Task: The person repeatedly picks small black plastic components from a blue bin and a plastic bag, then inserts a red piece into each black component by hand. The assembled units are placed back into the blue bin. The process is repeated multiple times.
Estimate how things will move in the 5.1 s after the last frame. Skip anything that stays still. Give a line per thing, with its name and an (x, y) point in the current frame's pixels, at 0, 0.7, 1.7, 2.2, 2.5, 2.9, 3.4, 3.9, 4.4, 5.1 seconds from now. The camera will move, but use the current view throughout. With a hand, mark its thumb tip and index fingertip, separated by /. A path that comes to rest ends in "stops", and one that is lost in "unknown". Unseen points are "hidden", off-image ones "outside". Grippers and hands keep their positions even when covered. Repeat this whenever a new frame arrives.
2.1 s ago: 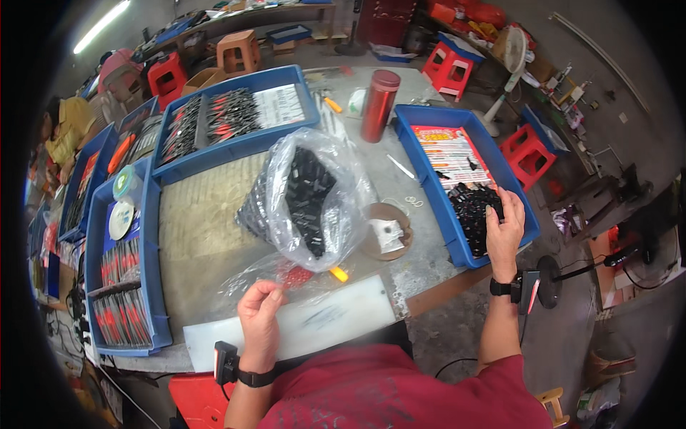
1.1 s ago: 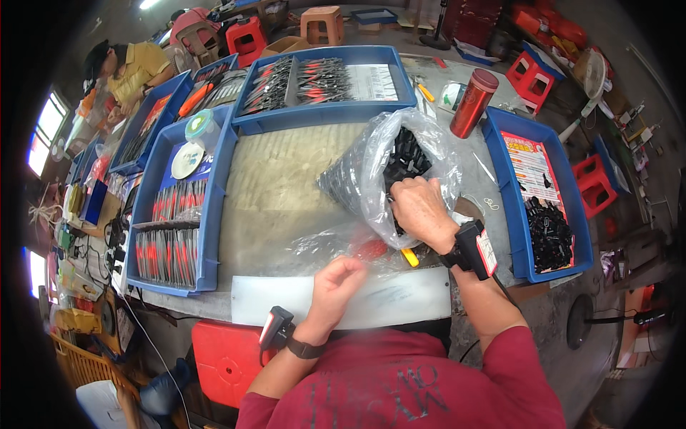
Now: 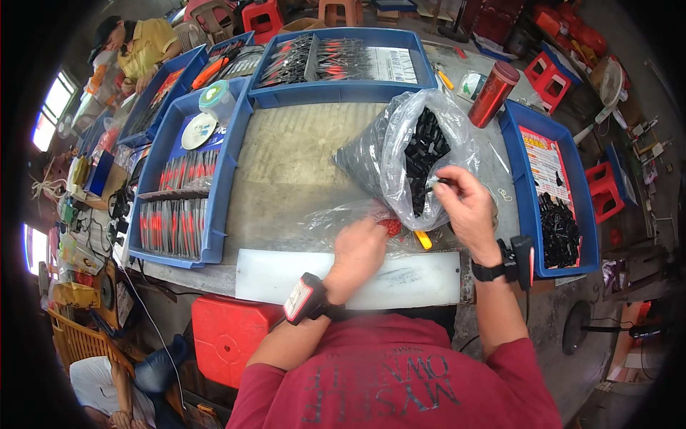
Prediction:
small black plastic component: (442, 181) (482, 211) (479, 213) (434, 255) (424, 258) (422, 260) (419, 265) (413, 268) (412, 268) (405, 273)
left hand: (382, 238)/(382, 236) (380, 237)/(378, 234) (398, 252)/(395, 250) (411, 268)/(411, 265) (408, 268)/(407, 266) (408, 268)/(406, 266) (407, 272)/(405, 270) (403, 275)/(401, 269) (398, 273)/(397, 270) (397, 274)/(402, 267)
right hand: (437, 189)/(438, 178) (487, 209)/(489, 206) (487, 216)/(484, 210) (448, 250)/(440, 241) (439, 255)/(433, 244) (434, 258)/(430, 248) (430, 263)/(423, 253) (421, 264)/(418, 257) (418, 266)/(413, 259) (413, 270)/(403, 267)

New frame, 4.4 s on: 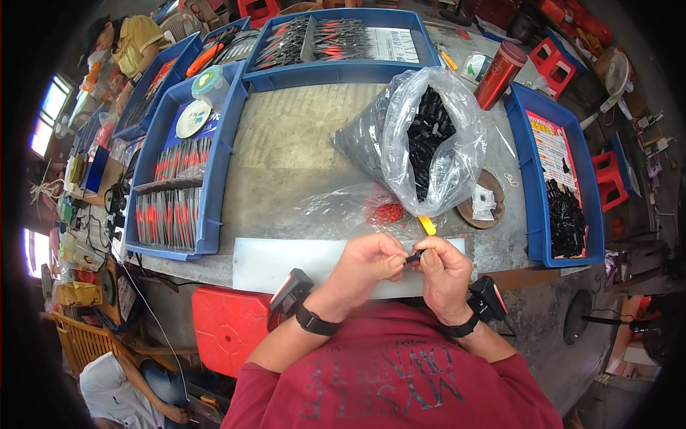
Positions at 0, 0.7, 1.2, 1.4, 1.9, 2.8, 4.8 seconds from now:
small black plastic component: (415, 256) (408, 261) (405, 265) (404, 264) (401, 257) (401, 258) (401, 246)
left hand: (401, 262)/(399, 259) (399, 263)/(405, 256) (403, 267)/(407, 260) (401, 264)/(407, 258) (396, 256)/(405, 244) (397, 254)/(405, 253) (393, 248)/(400, 242)
right hand: (421, 254)/(416, 247) (417, 259)/(406, 255) (418, 262)/(404, 264) (418, 262)/(405, 264) (411, 261)/(397, 255) (413, 261)/(400, 257) (401, 261)/(407, 243)

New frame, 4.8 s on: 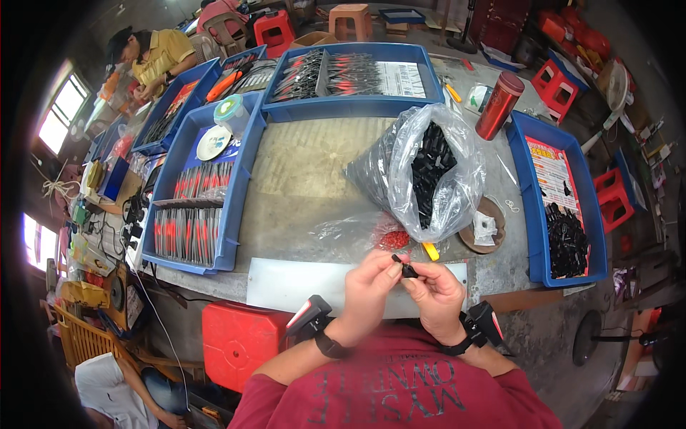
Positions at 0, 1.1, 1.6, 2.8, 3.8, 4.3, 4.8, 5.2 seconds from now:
small black plastic component: (405, 268) (401, 269) (401, 271) (401, 268) (401, 266) (520, 237) hidden hidden
left hand: (398, 270)/(404, 264) (392, 269)/(402, 260) (393, 274)/(401, 271) (393, 273)/(402, 265) (396, 275)/(400, 266) (387, 274)/(393, 266) (376, 263)/(375, 261) (388, 252)/(388, 245)
right hand: (405, 282)/(411, 266) (408, 280)/(407, 264) (415, 271)/(403, 273) (412, 263)/(399, 268) (408, 278)/(411, 263) (523, 250)/(527, 240) (561, 226)/(567, 213) (436, 217)/(435, 210)

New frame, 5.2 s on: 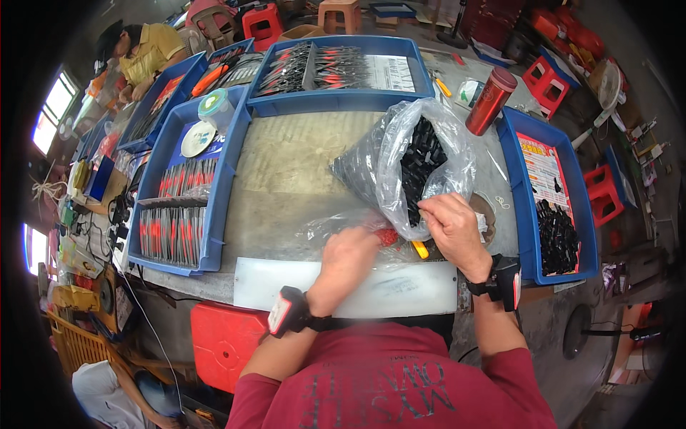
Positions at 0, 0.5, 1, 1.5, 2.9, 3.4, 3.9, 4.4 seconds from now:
small black plastic component: hidden hidden (422, 207) (450, 198) (471, 216) (468, 228) (415, 268) (414, 272)
left hand: (376, 249)/(376, 243) (378, 246)/(376, 247) (371, 243)/(372, 242) (372, 255)/(372, 255) (386, 267)/(382, 266) (391, 269)/(388, 266) (393, 275)/(392, 272) (394, 279)/(394, 274)
right hand: (425, 215)/(425, 207) (421, 221)/(415, 213) (425, 214)/(427, 204) (447, 211)/(447, 194) (475, 214)/(480, 216) (473, 227)/(469, 225) (421, 276)/(416, 259) (419, 280)/(414, 263)

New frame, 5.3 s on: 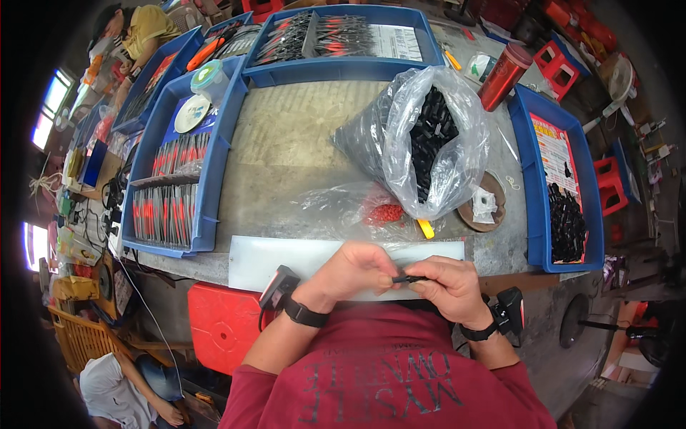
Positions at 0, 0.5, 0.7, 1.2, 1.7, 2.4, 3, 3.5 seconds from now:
small black plastic component: (407, 279) (410, 281) (409, 278) (405, 297) (402, 302) (404, 295) (403, 281) (404, 268)
left hand: (389, 279)/(390, 278) (391, 286)/(395, 277) (391, 281)/(397, 274) (390, 301)/(396, 292) (389, 306)/(393, 301) (387, 297)/(392, 292) (389, 285)/(391, 276) (386, 271)/(390, 264)
right hand: (413, 283)/(410, 270) (415, 289)/(412, 274) (418, 286)/(415, 270) (416, 300)/(414, 284) (414, 305)/(413, 291) (412, 297)/(412, 282) (411, 288)/(407, 272) (409, 274)/(403, 262)

